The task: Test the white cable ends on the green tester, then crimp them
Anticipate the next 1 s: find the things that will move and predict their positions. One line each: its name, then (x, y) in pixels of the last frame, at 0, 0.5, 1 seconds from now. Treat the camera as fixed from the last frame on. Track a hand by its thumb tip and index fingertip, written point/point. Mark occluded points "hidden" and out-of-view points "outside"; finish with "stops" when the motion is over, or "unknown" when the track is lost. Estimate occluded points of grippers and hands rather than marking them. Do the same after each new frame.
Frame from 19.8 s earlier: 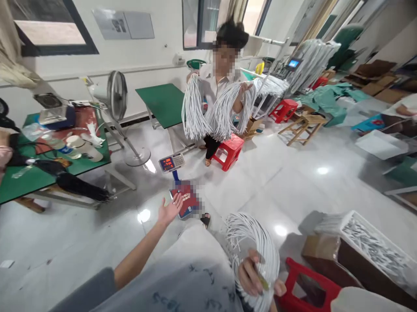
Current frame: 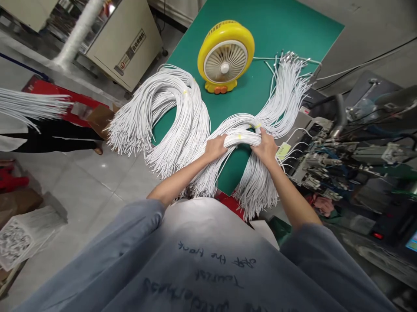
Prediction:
left hand: (225, 148)/(224, 138) (230, 146)/(227, 133) (200, 172)/(191, 157)
right hand: (250, 146)/(259, 129) (250, 147)/(264, 132) (252, 148)/(266, 138)

